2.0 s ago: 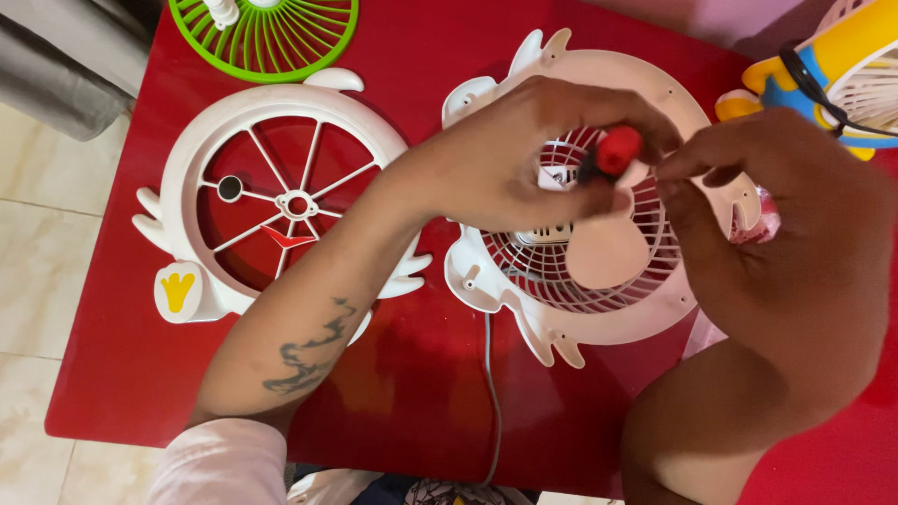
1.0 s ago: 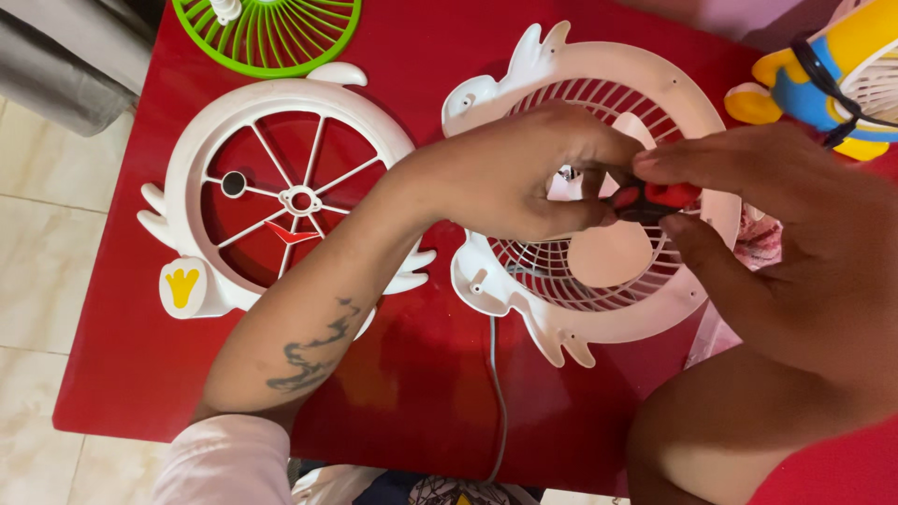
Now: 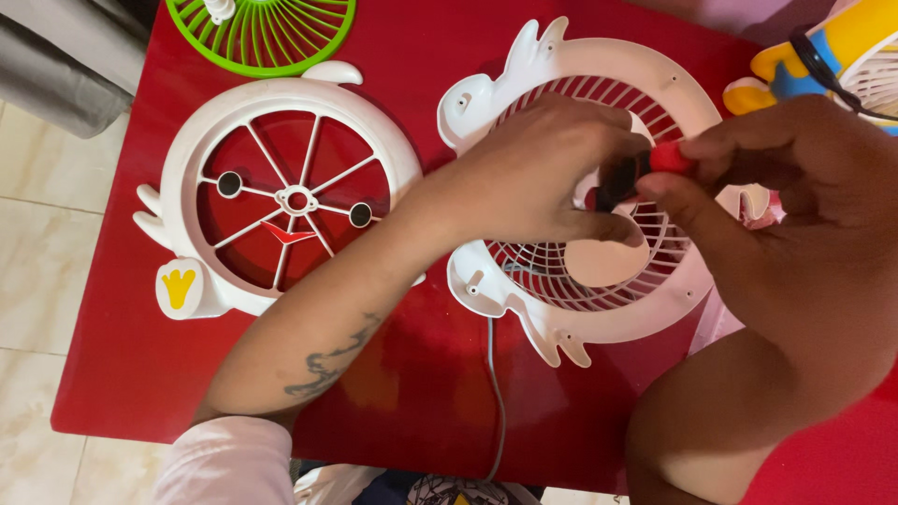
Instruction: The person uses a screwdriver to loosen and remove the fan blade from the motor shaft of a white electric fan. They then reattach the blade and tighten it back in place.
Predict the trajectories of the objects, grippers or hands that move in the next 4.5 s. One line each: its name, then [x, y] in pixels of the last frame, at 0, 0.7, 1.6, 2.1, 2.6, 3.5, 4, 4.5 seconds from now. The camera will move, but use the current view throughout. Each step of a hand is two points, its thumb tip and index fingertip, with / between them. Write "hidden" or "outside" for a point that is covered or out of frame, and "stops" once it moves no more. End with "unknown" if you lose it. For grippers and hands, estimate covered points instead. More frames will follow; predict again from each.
red and black screwdriver: [634, 173] [646, 185] [640, 186] [642, 176] [643, 190] stops
left hand: [627, 239]/[605, 196] [619, 224]/[622, 194] [611, 223]/[641, 181] [619, 229]/[601, 183] [622, 238]/[618, 200] [619, 235]/[618, 193] [610, 238]/[601, 195] [607, 235]/[599, 195]
right hand: [648, 188]/[696, 136] [652, 219]/[670, 143] [658, 200]/[692, 151] [664, 185]/[715, 141] [651, 211]/[690, 144] [638, 204]/[673, 135] [629, 213]/[685, 143] [637, 203]/[684, 138]

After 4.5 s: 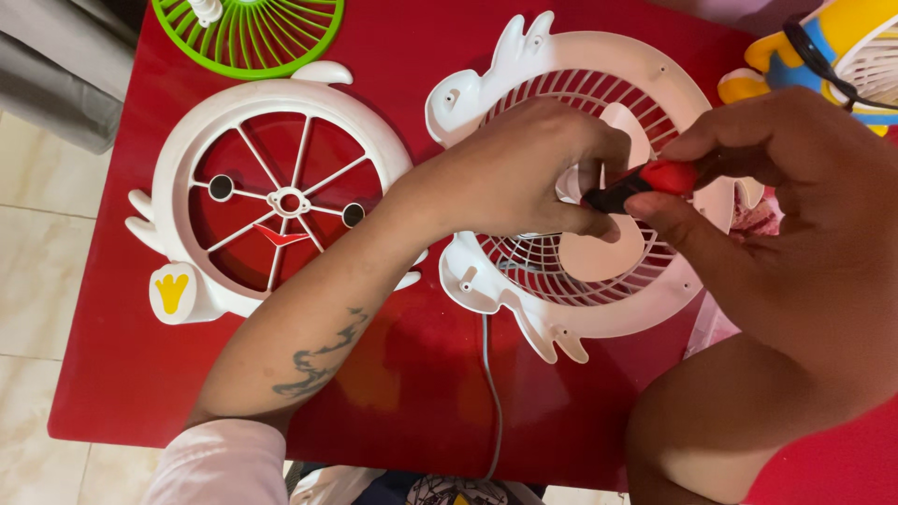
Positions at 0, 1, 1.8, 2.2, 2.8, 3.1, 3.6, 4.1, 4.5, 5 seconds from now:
left hand: [601, 231]/[593, 191] [602, 229]/[603, 200] [604, 236]/[582, 198] [617, 220]/[597, 192] [606, 225]/[592, 189] [611, 223]/[615, 200] [607, 221]/[597, 192] [610, 221]/[621, 195] [609, 231]/[600, 189] [601, 235]/[596, 200]
right hand: [629, 198]/[673, 130] [635, 209]/[685, 135] [623, 216]/[672, 141] [648, 205]/[674, 130] [639, 187]/[688, 120] [673, 196]/[671, 136] [673, 196]/[681, 131] [662, 198]/[649, 137] [618, 205]/[656, 140] [624, 216]/[661, 158]

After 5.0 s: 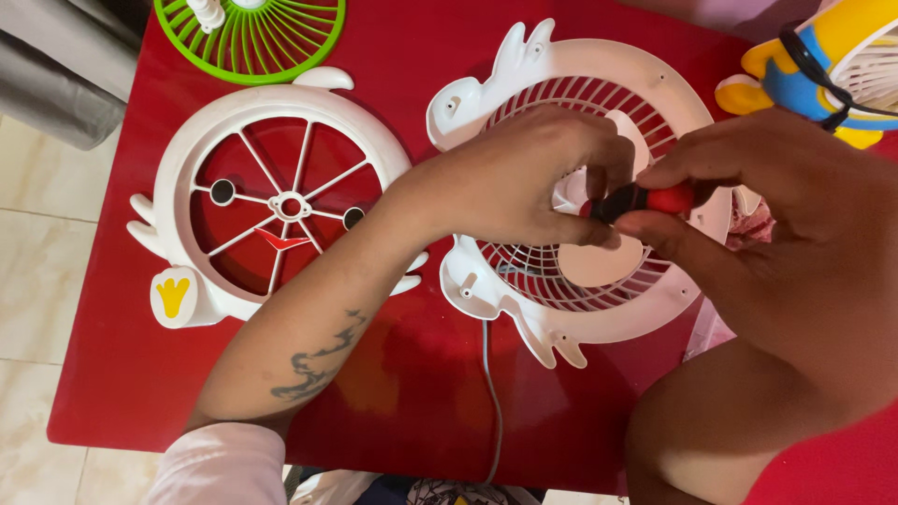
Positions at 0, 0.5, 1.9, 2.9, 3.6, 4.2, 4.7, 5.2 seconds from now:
red and black screwdriver: [631, 202] [641, 173] [654, 141] [609, 164] stops
white fan body with blade: [585, 191] [585, 191] [572, 103] [556, 130] [552, 143] stops
left hand: [602, 240]/[597, 204] [579, 199]/[596, 54] [466, 65]/[436, 23] [492, 135]/[525, 132] [482, 160]/[527, 137] [504, 124]/[496, 131] [498, 129]/[506, 131] [503, 123]/[513, 117]
right hand: [625, 221]/[662, 163] [641, 196]/[678, 128] [604, 149]/[628, 124] [575, 173]/[580, 144] [585, 173]/[591, 141] [583, 169]/[595, 142] [580, 175]/[589, 146] [581, 170]/[589, 147]

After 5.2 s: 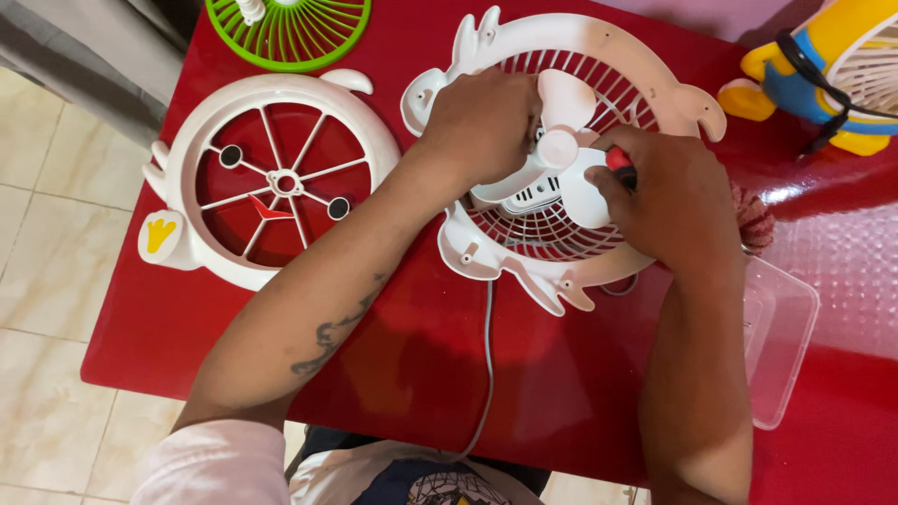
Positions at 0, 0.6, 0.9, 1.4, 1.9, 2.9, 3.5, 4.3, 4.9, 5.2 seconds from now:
red and black screwdriver: [620, 166] [617, 157] [621, 156] [616, 155] [623, 155] [663, 180] [575, 181] [569, 201] [577, 209] [580, 201]
white fan body with blade: [558, 154] [555, 152] [554, 152] [551, 154] [557, 150] [558, 134] stops
left hand: [515, 129]/[524, 123] [507, 195]/[520, 134] [511, 191]/[520, 138] [514, 184]/[519, 138] [512, 181]/[523, 127] [495, 184]/[526, 121] [497, 175]/[528, 110] [564, 228]/[560, 193] [554, 226]/[577, 188] [560, 219]/[571, 199]
right hand: [589, 173]/[597, 151] [581, 153]/[595, 146] [585, 153]/[600, 149] [580, 152]/[607, 157] [586, 151]/[609, 160] [651, 193]/[711, 135] [548, 205]/[579, 145] [571, 225]/[612, 173] [595, 239]/[596, 172] [569, 198]/[595, 181]

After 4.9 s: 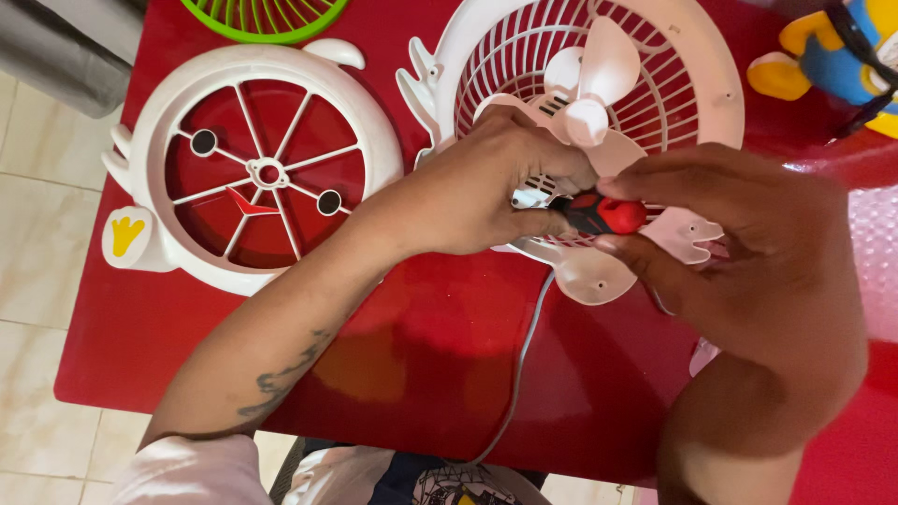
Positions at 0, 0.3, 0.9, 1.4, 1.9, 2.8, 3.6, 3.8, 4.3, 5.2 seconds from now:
red and black screwdriver: [595, 215] [598, 206] [600, 209] [573, 209] [551, 212] hidden [557, 211] [573, 214] hidden hidden
white fan body with blade: [586, 123] [586, 123] [586, 125] [565, 128] [564, 125] [564, 133] [563, 131] [562, 130] [556, 135] [565, 137]
left hand: [567, 230]/[596, 190] [573, 222]/[587, 200] [522, 213]/[572, 184] [518, 214]/[549, 194] [524, 221]/[579, 177] [510, 204]/[556, 189] [521, 220]/[543, 211] [502, 217]/[548, 216] [516, 207]/[555, 194] [521, 200]/[554, 185]
right hand: [615, 252]/[622, 177] [588, 204]/[619, 187] [574, 216]/[625, 220] [576, 228]/[603, 199] [569, 234]/[604, 232] [587, 218]/[595, 206] [548, 250]/[594, 227] [559, 220]/[628, 243] [592, 266]/[590, 230] [602, 241]/[572, 216]

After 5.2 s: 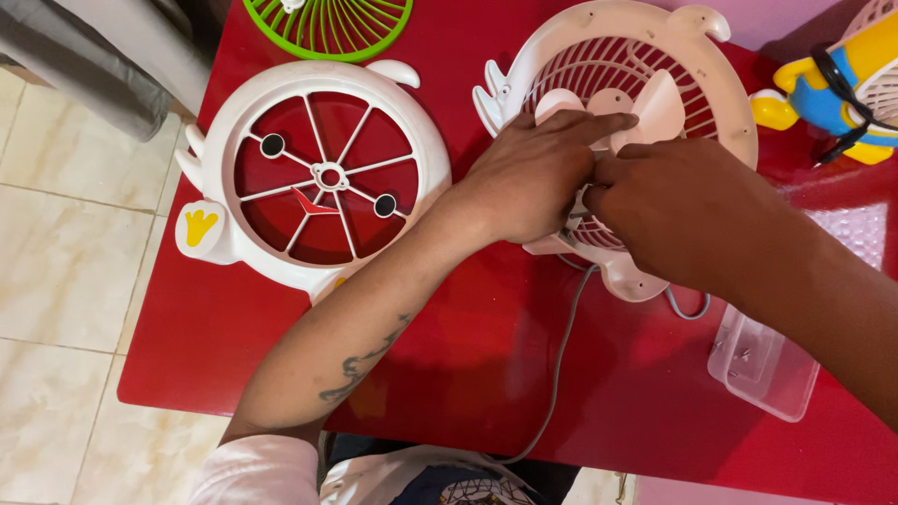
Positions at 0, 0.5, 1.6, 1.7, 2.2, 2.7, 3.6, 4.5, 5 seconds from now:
red and black screwdriver: hidden [611, 207] [641, 206] [643, 205] [643, 207] [642, 206] [631, 210] stops
left hand: [567, 201]/[596, 188] [590, 221]/[592, 194] [623, 225]/[620, 200] [627, 237]/[628, 198] [604, 227]/[623, 195] [607, 228]/[663, 190] [601, 229]/[617, 202] [607, 234]/[614, 196] [607, 245]/[635, 209]
right hand: [643, 235]/[614, 214] [586, 241]/[588, 186] [638, 233]/[682, 187] [640, 227]/[676, 186] [640, 233]/[694, 160] [653, 219]/[662, 177] [659, 228]/[646, 175] [652, 236]/[641, 171] [647, 241]/[662, 181]

